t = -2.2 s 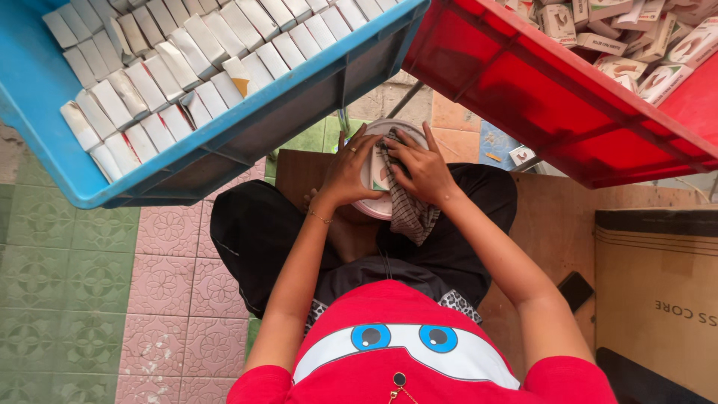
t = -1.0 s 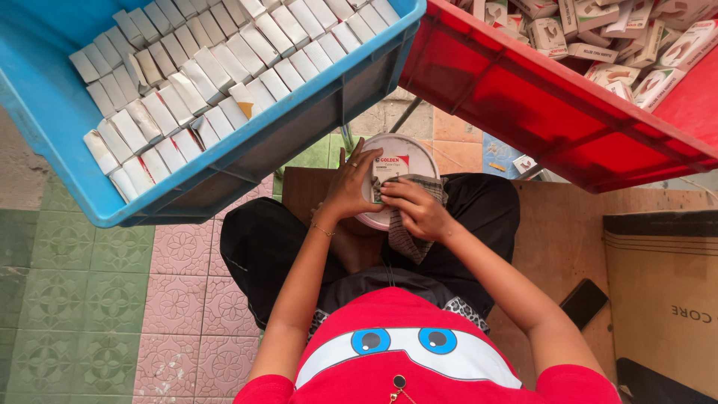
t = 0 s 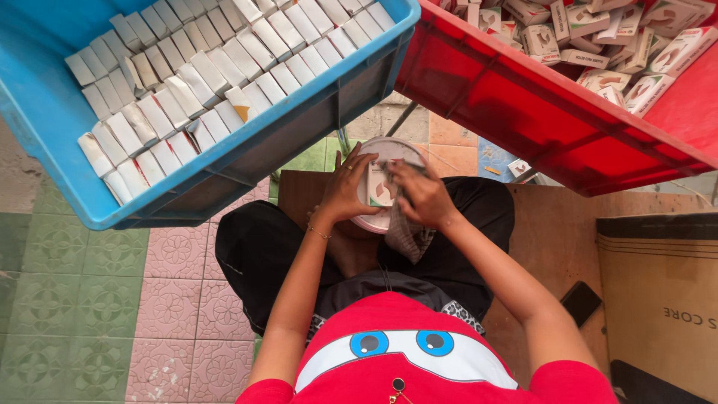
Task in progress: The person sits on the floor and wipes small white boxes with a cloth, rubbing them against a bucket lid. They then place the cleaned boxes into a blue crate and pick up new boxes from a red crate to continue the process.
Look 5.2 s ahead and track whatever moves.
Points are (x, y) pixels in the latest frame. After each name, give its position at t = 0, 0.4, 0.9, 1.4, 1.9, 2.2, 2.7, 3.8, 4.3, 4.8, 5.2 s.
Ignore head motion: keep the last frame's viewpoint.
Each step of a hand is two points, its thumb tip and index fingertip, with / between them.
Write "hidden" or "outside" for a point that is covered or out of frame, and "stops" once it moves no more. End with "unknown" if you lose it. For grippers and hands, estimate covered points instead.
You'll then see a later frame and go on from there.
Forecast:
right hand: (396, 201)/(392, 178) (390, 204)/(393, 200) (387, 190)/(382, 180) (380, 221)/(372, 196) (392, 181)/(391, 178) (393, 197)/(380, 186) (383, 220)/(374, 192) (381, 202)/(374, 179) (377, 206)/(372, 184) (386, 193)/(383, 171) (395, 205)/(388, 192)

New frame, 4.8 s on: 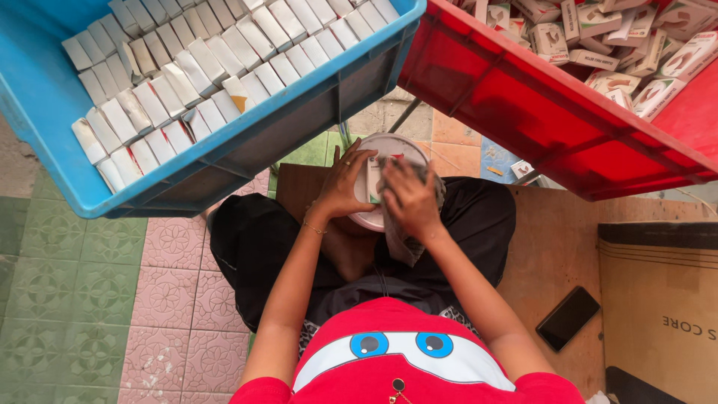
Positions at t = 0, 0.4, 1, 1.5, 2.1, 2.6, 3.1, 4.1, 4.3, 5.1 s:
checkered cloth: (405, 227) (413, 228) (423, 221) (421, 217) (413, 223) (406, 229) (406, 232) (408, 226) (412, 232) (411, 233)
left hand: (372, 209)/(376, 154) (373, 212)/(377, 153) (395, 211)/(401, 149) (391, 225)/(389, 163) (382, 218)/(387, 155) (392, 212)/(383, 149) (395, 216)/(390, 149) (399, 217)/(394, 154) (395, 217)/(396, 154) (393, 216)/(393, 153)
right hand: (385, 191)/(382, 169) (394, 204)/(387, 191) (425, 173)/(425, 186) (396, 247)/(371, 218) (382, 234)/(367, 207) (404, 202)/(387, 173) (394, 212)/(380, 185) (410, 187)/(391, 168) (391, 212)/(371, 193) (397, 212)/(380, 182)

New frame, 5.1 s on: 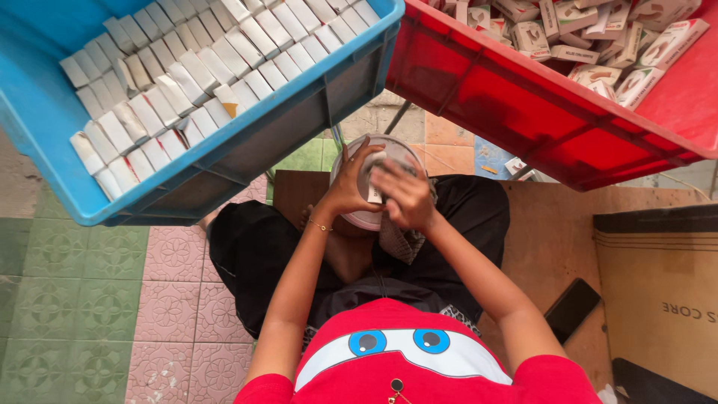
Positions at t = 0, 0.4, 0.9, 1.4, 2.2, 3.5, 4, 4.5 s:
small white printed box: (375, 185) (365, 175) (374, 175) (371, 180) (370, 178) (368, 177) (374, 170) (376, 173)
checkered cloth: (403, 227) (406, 220) (406, 214) (398, 224) (397, 223) (400, 225) (409, 205) (406, 209)
left hand: (386, 212)/(382, 150) (371, 214)/(365, 145) (372, 214)/(364, 150) (374, 209)/(365, 151) (373, 209)/(366, 151) (371, 200)/(364, 152) stops
right hand: (389, 206)/(370, 179) (383, 212)/(368, 180) (371, 216)/(365, 185) (381, 177)/(374, 170) (383, 179)/(373, 156) (356, 188)/(363, 163) (352, 205)/(360, 176) (368, 207)/(369, 180)

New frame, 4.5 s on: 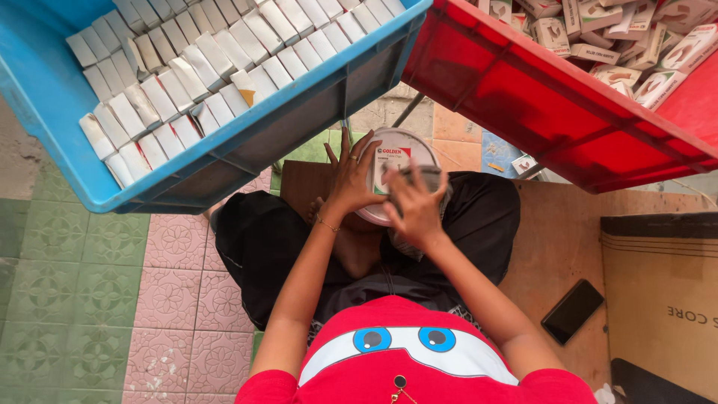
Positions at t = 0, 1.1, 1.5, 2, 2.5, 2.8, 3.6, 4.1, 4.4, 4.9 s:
checkered cloth: (422, 208) (421, 205) (418, 223) (428, 201) (420, 220) (418, 220) (418, 219) (428, 207) stops
right hand: (383, 203)/(385, 176) (386, 196)/(384, 169) (408, 186)/(402, 164) (373, 211)/(373, 181) (398, 167)/(399, 141) (401, 184)/(397, 160) (393, 178)/(390, 159) (374, 207)/(374, 182) (377, 203)/(375, 180) (382, 194)/(379, 172)

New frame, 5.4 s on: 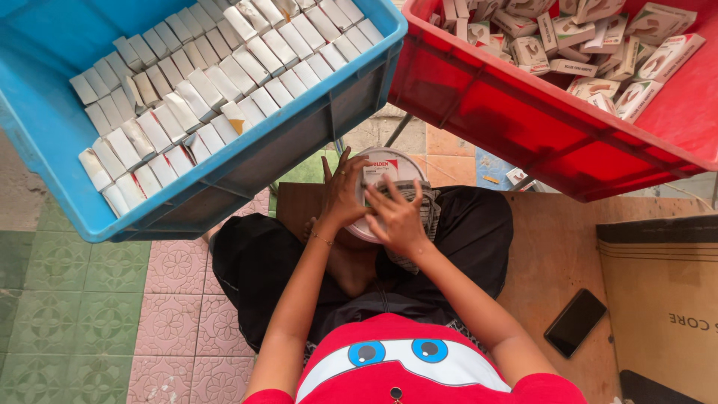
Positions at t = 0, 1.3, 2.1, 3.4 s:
small white printed box: (379, 180) (377, 184) (400, 188) (377, 191)
checkered cloth: (416, 220) (411, 230) (419, 237) (406, 238)
left hand: (378, 207)/(372, 165) (378, 211)/(376, 164) (405, 215)/(402, 155) (379, 222)/(377, 163)
right hand: (366, 215)/(363, 197) (378, 200)/(376, 176) (423, 195)/(419, 188) (389, 207)/(366, 184)

